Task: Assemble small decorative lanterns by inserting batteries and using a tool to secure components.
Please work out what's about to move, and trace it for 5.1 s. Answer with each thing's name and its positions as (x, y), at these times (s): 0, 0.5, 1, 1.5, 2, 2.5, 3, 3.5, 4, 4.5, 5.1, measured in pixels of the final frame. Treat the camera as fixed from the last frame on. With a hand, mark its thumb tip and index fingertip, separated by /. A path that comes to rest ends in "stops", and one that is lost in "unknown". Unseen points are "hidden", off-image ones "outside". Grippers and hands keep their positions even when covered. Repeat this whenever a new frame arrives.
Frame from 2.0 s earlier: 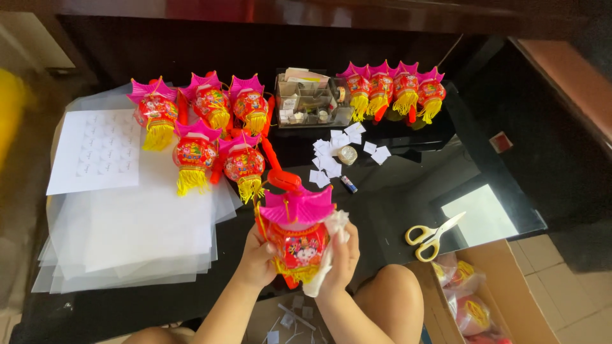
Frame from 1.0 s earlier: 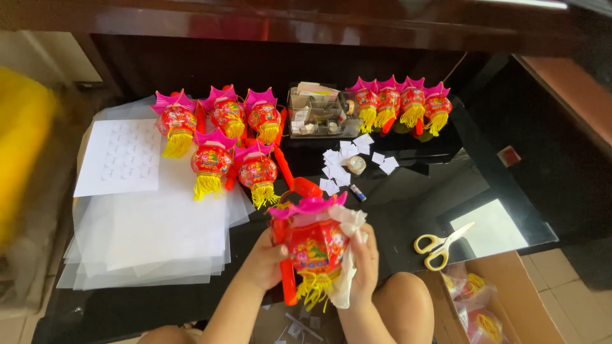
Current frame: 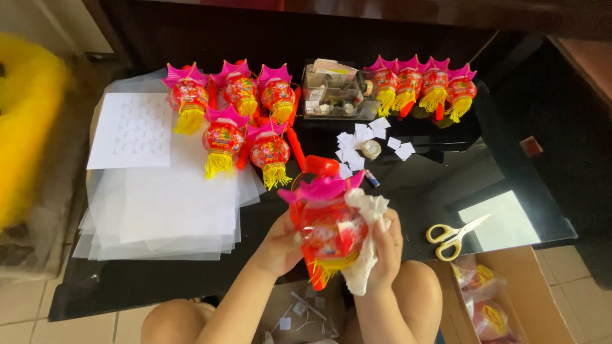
red lantern with pink roof and yellow tassel: (327, 225) (327, 228) (326, 222) (325, 224) (335, 214) (334, 218) (341, 240) (330, 220) (328, 219) (305, 202) (301, 193)
crumpled white tissue: (365, 234) (358, 247) (341, 244) (357, 241) (420, 208) (365, 242) (377, 234) (387, 210) (386, 238) (359, 196) (366, 208)
red plastic handle cap: (318, 280) (314, 268) (311, 261) (318, 272) (300, 231) (306, 240) (304, 245) (294, 236) (284, 227) (274, 218) (295, 238)
left hand: (308, 236)/(313, 212) (314, 249)/(316, 203) (305, 229)/(312, 197) (309, 238)/(317, 203) (325, 251)/(299, 209) (334, 261)/(303, 224) (331, 277)/(303, 233) (334, 255)/(309, 208) (329, 251)/(296, 226) (301, 232)/(270, 202) (303, 192)/(287, 175)
right hand: (380, 228)/(371, 216) (369, 240)/(360, 229) (356, 245)/(348, 227) (375, 226)/(364, 216) (445, 198)/(440, 191) (415, 234)/(382, 242) (376, 210)/(378, 237) (409, 218)/(414, 210) (411, 229)/(402, 232) (373, 175)/(367, 177) (367, 210)/(371, 202)

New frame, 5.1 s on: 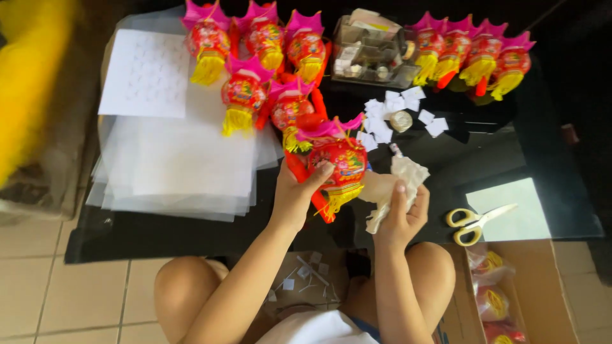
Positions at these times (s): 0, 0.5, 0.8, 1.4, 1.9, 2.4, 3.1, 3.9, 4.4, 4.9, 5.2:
red lantern with pink roof and yellow tassel: (335, 162) (331, 173) (333, 177) (343, 168) (332, 174) (322, 175) (324, 166) (307, 165) (302, 166) (308, 166) (308, 166)
crumpled white tissue: (400, 186) (388, 201) (381, 210) (356, 221) (378, 237) (370, 250) (423, 242) (494, 181) stops
red plastic handle cap: (323, 210) (327, 217) (326, 221) hidden hidden (351, 226) (354, 233) (359, 229) (361, 240) (367, 244) (366, 246)
left hand: (339, 162)/(320, 141) (333, 157)/(314, 163) (324, 174)/(310, 180) (315, 200)/(328, 178) (348, 202)/(349, 173) (351, 203)/(356, 195) (324, 189)/(334, 179) (326, 198)/(333, 193) (337, 209)/(345, 206) (337, 214)/(346, 208) (335, 214)/(344, 207)
right hand: (397, 187)/(402, 179) (344, 198)/(344, 179) (378, 206)/(384, 193) (347, 232)/(348, 216) (365, 233)/(352, 218) (360, 248)/(362, 239) (426, 235)/(423, 233) (372, 225)/(337, 230) (366, 245)/(355, 241) (360, 247)/(358, 246) (382, 238)/(351, 254)

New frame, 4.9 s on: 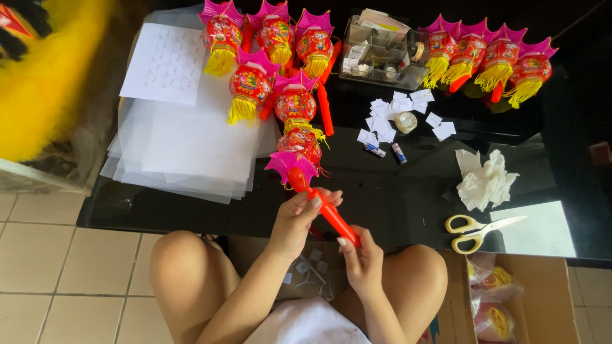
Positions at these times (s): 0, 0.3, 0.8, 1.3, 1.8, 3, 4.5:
small blue and white battery: (375, 150) (375, 150) (375, 150) (375, 150) (375, 150) (377, 152) (329, 205)
red plastic handle cap: (349, 234) (347, 236) (343, 231) (340, 235) (337, 239) (302, 211) (301, 212)
left hand: (319, 200)/(330, 196) (317, 200)/(329, 195) (316, 201)/(326, 196) (313, 203)/(320, 199) (313, 204)/(318, 198) (322, 210)/(308, 212) (325, 213)/(308, 217)
right hand: (344, 238)/(343, 237) (366, 230)/(335, 244) (360, 232)/(338, 242) (355, 232)/(332, 238) (347, 235)/(325, 240) (375, 160)/(381, 147) (339, 209)/(333, 204)

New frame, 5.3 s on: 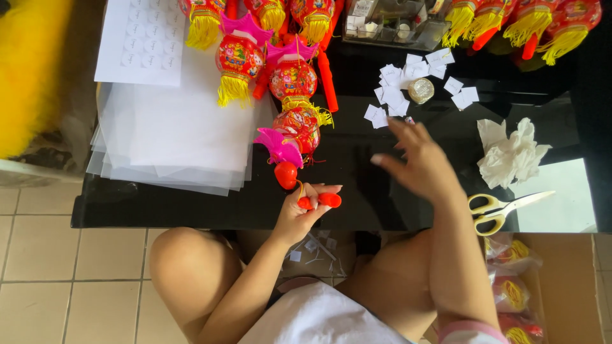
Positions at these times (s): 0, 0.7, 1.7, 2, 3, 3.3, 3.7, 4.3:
red lantern with pink roof and yellow tassel: (294, 133) (294, 132) (293, 133) (294, 132) (296, 132) (300, 132) (303, 133) (307, 135)
small blue and white battery: (409, 121) (426, 132) (333, 195) (334, 194) (328, 195) hidden hidden hidden
red plastic handle cap: (305, 204) (304, 204) (305, 202) (304, 201) (343, 212) (344, 213) (356, 214) (363, 235)
left hand: (333, 205)/(314, 210) (333, 209)/(312, 213) (333, 206)/(314, 209) (333, 206)/(314, 207) (315, 182)/(333, 181) (328, 191)/(333, 179) (334, 189)/(322, 188) (328, 193)/(330, 180)
right hand: (379, 161)/(390, 121) (420, 140)/(421, 121) (336, 203)/(331, 197) (332, 205)/(333, 172) (342, 212)/(330, 208) (345, 217)/(335, 212) (341, 209)/(342, 196) (348, 209)/(338, 205)

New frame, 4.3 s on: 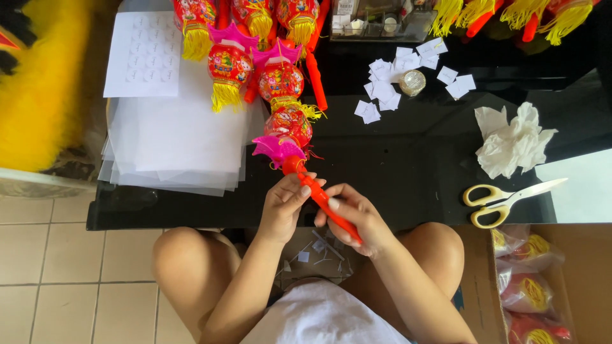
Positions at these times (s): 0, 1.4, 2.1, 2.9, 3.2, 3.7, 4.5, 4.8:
red lantern with pink roof and yellow tassel: (287, 132) (284, 135) (286, 135) (285, 135) (290, 137) (291, 142) (293, 149) (296, 148)
red plastic handle cap: (347, 227) (342, 217) (334, 231) (329, 219) (336, 234) (345, 238) (341, 236) (341, 236)
left hand: (311, 188)/(314, 175) (309, 193)/(310, 180) (306, 201)/(311, 177) (306, 195)/(306, 183) (312, 207)/(313, 194) (316, 209)/(315, 195) (313, 212)/(318, 195) (320, 217)/(320, 206)
right hand: (330, 203)/(321, 199) (324, 213)/(328, 199) (335, 210)/(311, 222) (316, 219)/(326, 198) (344, 212)/(328, 233) (346, 220)/(331, 225) (324, 237)/(329, 215) (332, 238)/(330, 226)

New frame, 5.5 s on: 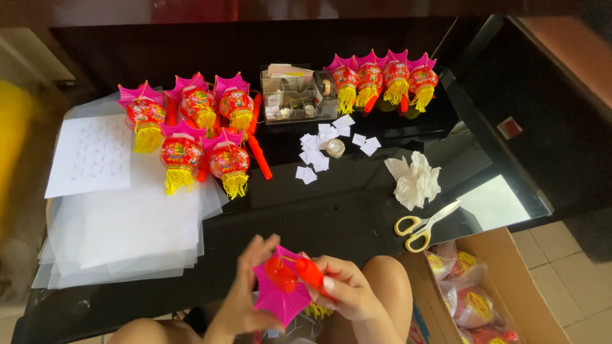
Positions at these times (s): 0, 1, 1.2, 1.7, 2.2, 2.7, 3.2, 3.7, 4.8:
red lantern with pink roof and yellow tassel: (289, 289) (257, 259) stops
red plastic handle cap: (323, 287) (313, 264) (314, 264) (302, 261) (300, 260) (300, 261) (301, 262) (300, 268) (298, 266)
left hand: (279, 327)/(270, 253) (250, 269)/(251, 245) (250, 271)/(252, 245) (253, 267)/(256, 242) stops
right hand: (325, 280)/(307, 281) (313, 242)/(296, 250) (313, 243)/(299, 255) (303, 244)/(290, 254) (300, 243)/(289, 254) (299, 244)/(287, 255) (299, 243)/(292, 258) (298, 250)/(287, 256) (297, 246)/(291, 265)

